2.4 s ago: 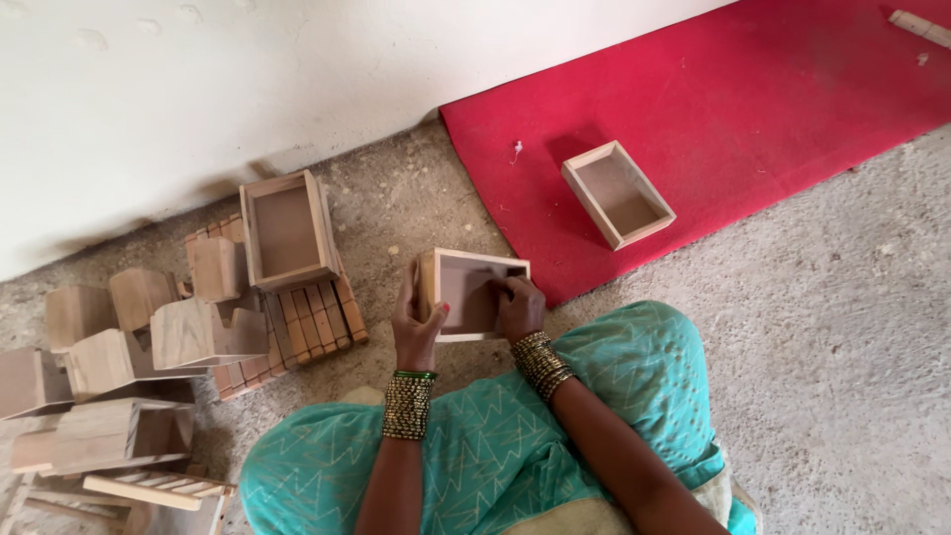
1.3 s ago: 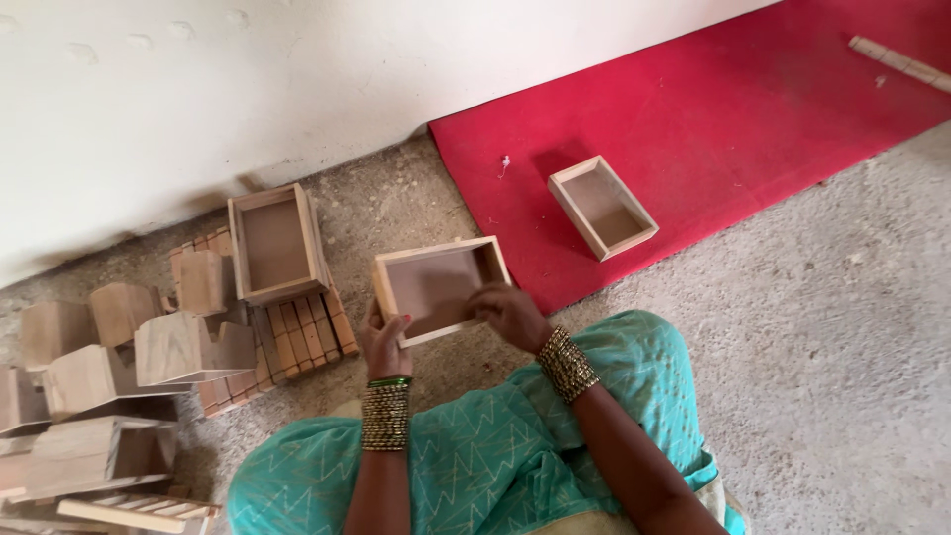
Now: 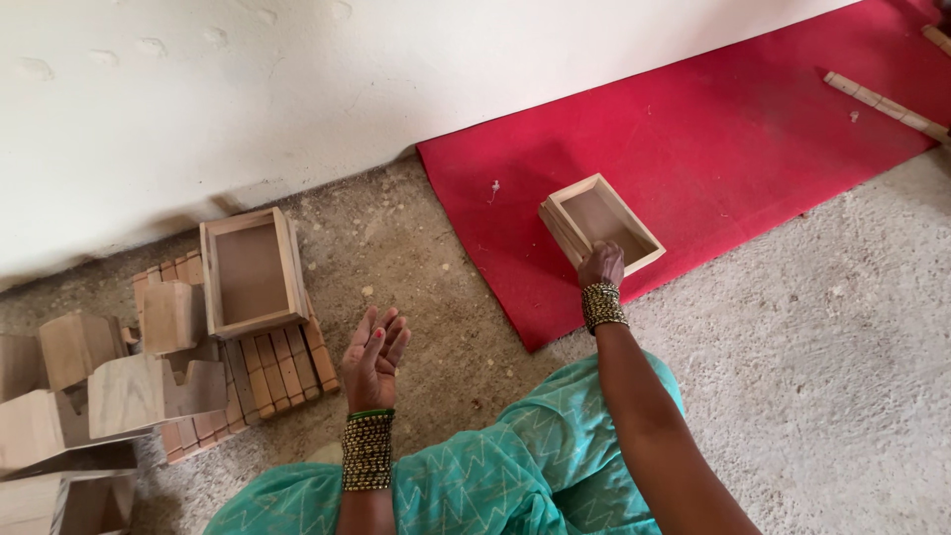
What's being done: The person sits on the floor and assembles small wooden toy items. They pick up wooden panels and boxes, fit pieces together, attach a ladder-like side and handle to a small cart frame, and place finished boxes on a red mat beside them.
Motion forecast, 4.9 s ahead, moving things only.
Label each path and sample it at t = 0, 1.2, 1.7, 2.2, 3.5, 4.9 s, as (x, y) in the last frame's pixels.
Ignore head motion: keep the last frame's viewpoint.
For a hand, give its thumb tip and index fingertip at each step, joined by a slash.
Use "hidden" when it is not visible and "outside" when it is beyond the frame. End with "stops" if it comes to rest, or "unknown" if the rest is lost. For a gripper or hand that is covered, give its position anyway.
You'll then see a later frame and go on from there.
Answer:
shallow rectangular wooden tray: (250, 270) (250, 270) (252, 270) (281, 296) (433, 346) (456, 357)
left hand: (377, 331)/(371, 309) (387, 323)/(361, 304) (285, 304)/(272, 296) (285, 281)/(278, 280) (364, 344)/(383, 335) (407, 340)/(421, 360)
right hand: (590, 250)/(592, 248) (577, 244)/(589, 235) (605, 235)/(600, 225) (571, 247)/(566, 236) (439, 349)/(463, 310) (494, 292)/(492, 285)

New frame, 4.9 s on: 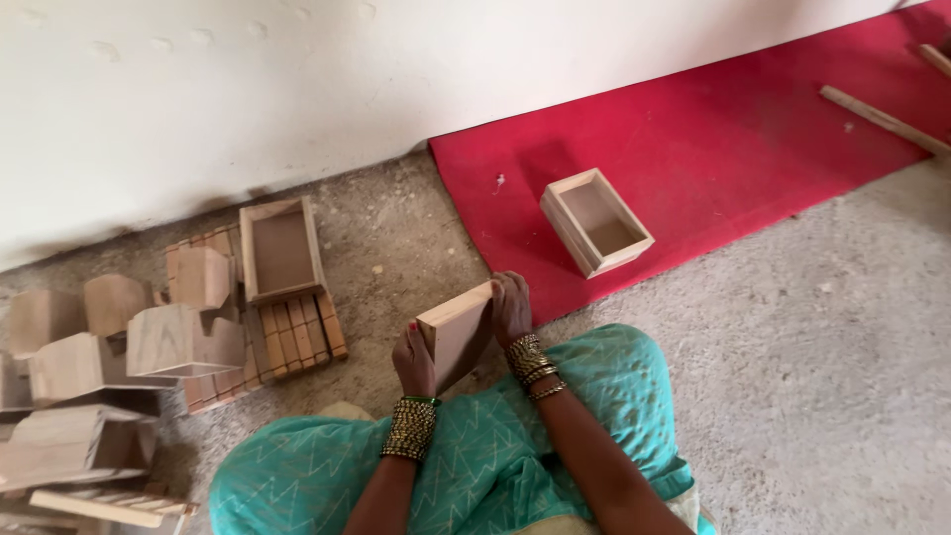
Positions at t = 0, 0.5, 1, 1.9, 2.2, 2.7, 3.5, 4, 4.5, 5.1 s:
shallow rectangular wooden tray: (458, 333) (437, 314) (451, 306) (450, 319) (450, 348) (443, 327) (448, 297) (463, 297) stops
left hand: (412, 318)/(425, 340) (362, 327)/(389, 320) (380, 335)/(410, 332) (427, 316)/(380, 282) (424, 314)/(403, 309) (359, 311)/(365, 301) (406, 329)/(384, 293) (420, 329)/(394, 285) stops
right hand: (496, 278)/(495, 273) (499, 271)/(483, 310) (526, 279)/(487, 278) (490, 290)/(491, 311) (492, 296)/(487, 309) (507, 292)/(500, 291) (483, 311)/(482, 282) (495, 309)/(491, 286) (496, 325)/(496, 310) (491, 328)/(493, 307)

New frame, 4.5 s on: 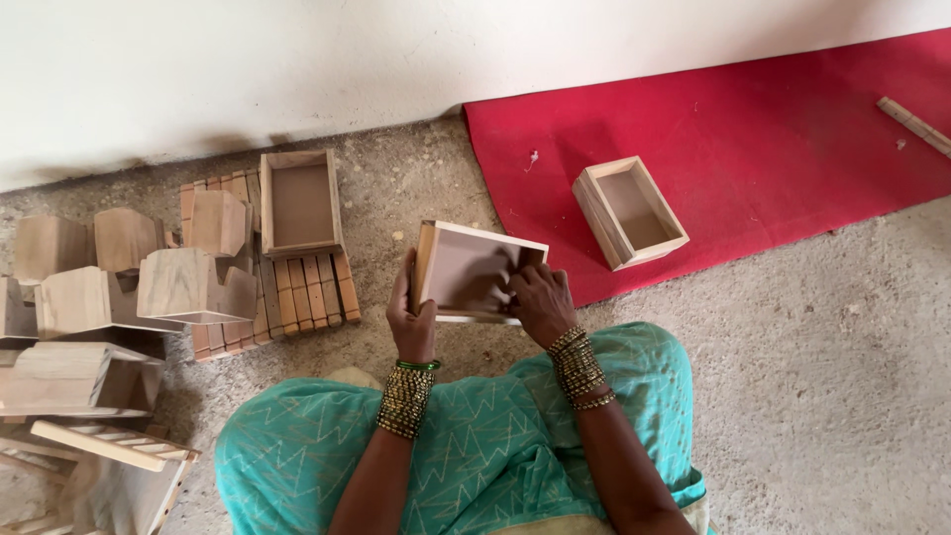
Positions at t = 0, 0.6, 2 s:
shallow rectangular wooden tray: (477, 273) (477, 276) (623, 198)
left hand: (427, 301)/(408, 250) (429, 302)/(412, 251) (427, 280)/(404, 263)
right hand: (511, 306)/(514, 292) (505, 309)/(510, 288) (603, 225)/(608, 236)

